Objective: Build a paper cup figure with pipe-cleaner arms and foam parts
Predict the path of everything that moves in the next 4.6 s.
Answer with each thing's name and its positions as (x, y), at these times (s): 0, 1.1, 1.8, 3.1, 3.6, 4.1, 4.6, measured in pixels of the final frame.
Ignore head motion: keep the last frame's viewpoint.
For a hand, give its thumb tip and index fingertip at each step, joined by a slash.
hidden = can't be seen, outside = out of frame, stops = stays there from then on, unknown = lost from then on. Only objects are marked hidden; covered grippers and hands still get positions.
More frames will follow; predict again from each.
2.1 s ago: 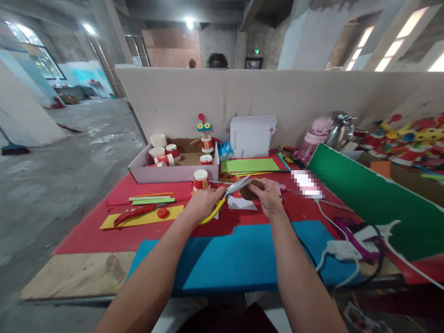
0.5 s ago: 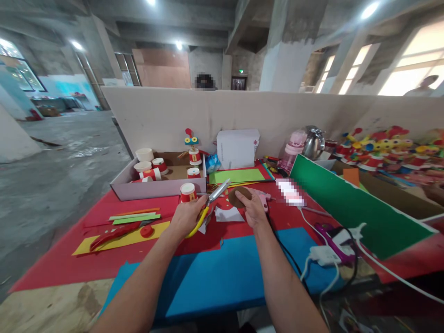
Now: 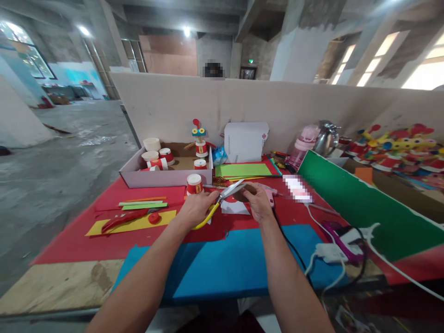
yellow and red handled scissors: (219, 200) (219, 199) (211, 194) (157, 230) (172, 216) (164, 223) (164, 223)
brown cardboard disc: (242, 193) (240, 195) (247, 187) (242, 190) (254, 200) (265, 203) (265, 204)
white cardboard scrap: (210, 220) (210, 220) (210, 220) (210, 220) (210, 220) (238, 193) (231, 190)
white cardboard scrap: (234, 207) (234, 207) (234, 207) (234, 207) (234, 207) (234, 207) (239, 197)
left hand: (215, 203)/(215, 199) (215, 204)/(214, 200) (206, 200)/(209, 192) (151, 234)/(153, 229) (179, 216)/(180, 213) (230, 201)/(231, 201) (230, 204)/(225, 208)
right hand: (238, 187)/(241, 186) (236, 189)/(238, 186) (254, 179)/(250, 178) (248, 180)/(247, 189) (259, 196)/(260, 197) (271, 201)/(271, 202) (272, 201)/(271, 203)

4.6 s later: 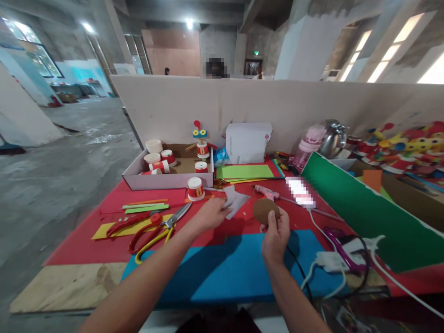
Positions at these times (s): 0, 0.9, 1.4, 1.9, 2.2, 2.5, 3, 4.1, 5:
brown cardboard disc: (264, 211) (244, 198) (255, 189) (258, 188) (252, 189) (247, 190) (244, 192) (234, 201) (233, 202)
left hand: (229, 210)/(225, 214) (217, 208)/(216, 216) (234, 208)/(245, 205) (226, 219)/(240, 221) (227, 226)/(248, 221) (204, 218)/(223, 211) (216, 229)/(234, 218) (216, 226)/(219, 230) (218, 231)/(220, 235)
right hand: (271, 210)/(271, 210) (249, 197)/(250, 197) (259, 191)/(261, 190) (264, 190)/(263, 192) (258, 191)/(257, 193) (253, 191)/(253, 194) (250, 192)/(250, 195) (240, 198)/(240, 198) (240, 198)/(240, 198)

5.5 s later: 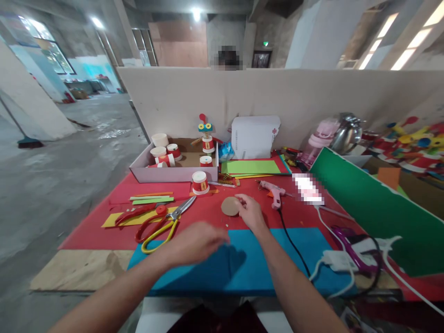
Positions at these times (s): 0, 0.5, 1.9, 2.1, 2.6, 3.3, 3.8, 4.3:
brown cardboard disc: (231, 205) (234, 202) (241, 201) (245, 204) (241, 204) (247, 202) (250, 201) (244, 203)
red and white paper cup: (201, 183) (201, 183) (229, 187) (231, 188) (230, 188) (230, 188) (246, 183) (236, 187)
left hand: (218, 239)/(226, 245) (221, 207)/(228, 208) (230, 192)/(222, 176) (229, 188)/(223, 179) (229, 189)/(222, 178) (228, 189)/(224, 176) (220, 183)/(222, 180) (225, 183)/(224, 182)
right hand: (237, 200)/(236, 196) (245, 206)/(235, 203) (236, 196)/(238, 189) (245, 190)/(242, 185) (244, 193)/(243, 190) (241, 194)/(242, 183) (254, 184)/(245, 185) (246, 187)/(239, 188)

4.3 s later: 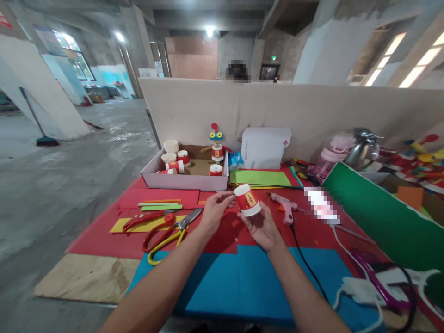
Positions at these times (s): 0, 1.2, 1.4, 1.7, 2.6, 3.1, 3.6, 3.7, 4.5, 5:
red and white paper cup: (247, 200) (245, 201) (245, 201) (246, 200) (245, 203) (239, 203) (235, 201) (236, 202) (240, 206) (240, 210)
left hand: (236, 196)/(235, 194) (232, 195)/(230, 197) (232, 195)/(228, 197) (235, 198)/(232, 197) (234, 198)/(230, 200) (245, 207)/(239, 194) (240, 209)/(234, 189) (239, 211)/(234, 190) (239, 216)/(240, 191) (239, 219)/(242, 195)
right hand: (257, 201)/(249, 201) (253, 203)/(253, 202) (253, 204)/(253, 202) (255, 201)/(251, 201) (255, 202)/(249, 203) (249, 204)/(242, 204) (250, 207)/(250, 201) (253, 206)/(256, 200) (246, 208)/(247, 200) (248, 212)/(245, 211)

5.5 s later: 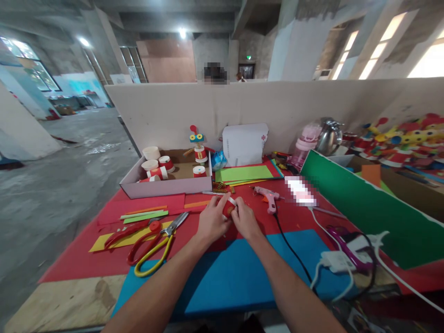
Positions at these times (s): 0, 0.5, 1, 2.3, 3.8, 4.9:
left hand: (229, 216)/(229, 193) (227, 212)/(226, 189) (227, 210)/(230, 193) (230, 206)/(227, 194) (226, 211)/(227, 195) (226, 207)/(222, 191)
right hand: (236, 209)/(234, 208) (233, 199)/(231, 199) (236, 204)/(237, 203) (236, 203)/(237, 205) (231, 207)/(229, 206) (232, 203)/(232, 204)

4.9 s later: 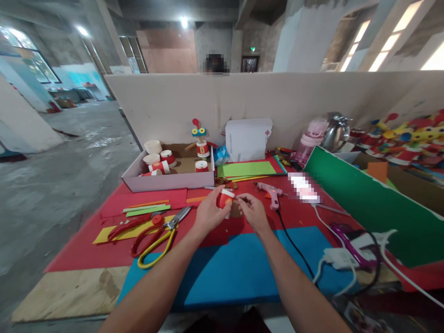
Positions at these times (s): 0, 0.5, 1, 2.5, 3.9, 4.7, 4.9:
red and white paper cup: (225, 201) (228, 204) (227, 203) (210, 188) (227, 197) stops
left hand: (228, 202)/(225, 186) (230, 207)/(231, 189) (230, 205)/(230, 188) (211, 186)/(206, 172) (219, 193)/(223, 185) (224, 206)/(223, 178) (223, 205)/(221, 177)
right hand: (235, 198)/(235, 200) (237, 202)/(235, 204) (239, 202)/(239, 204) (234, 214)/(241, 205) (233, 193)/(231, 196) (235, 196)/(233, 183) (226, 209)/(231, 183)

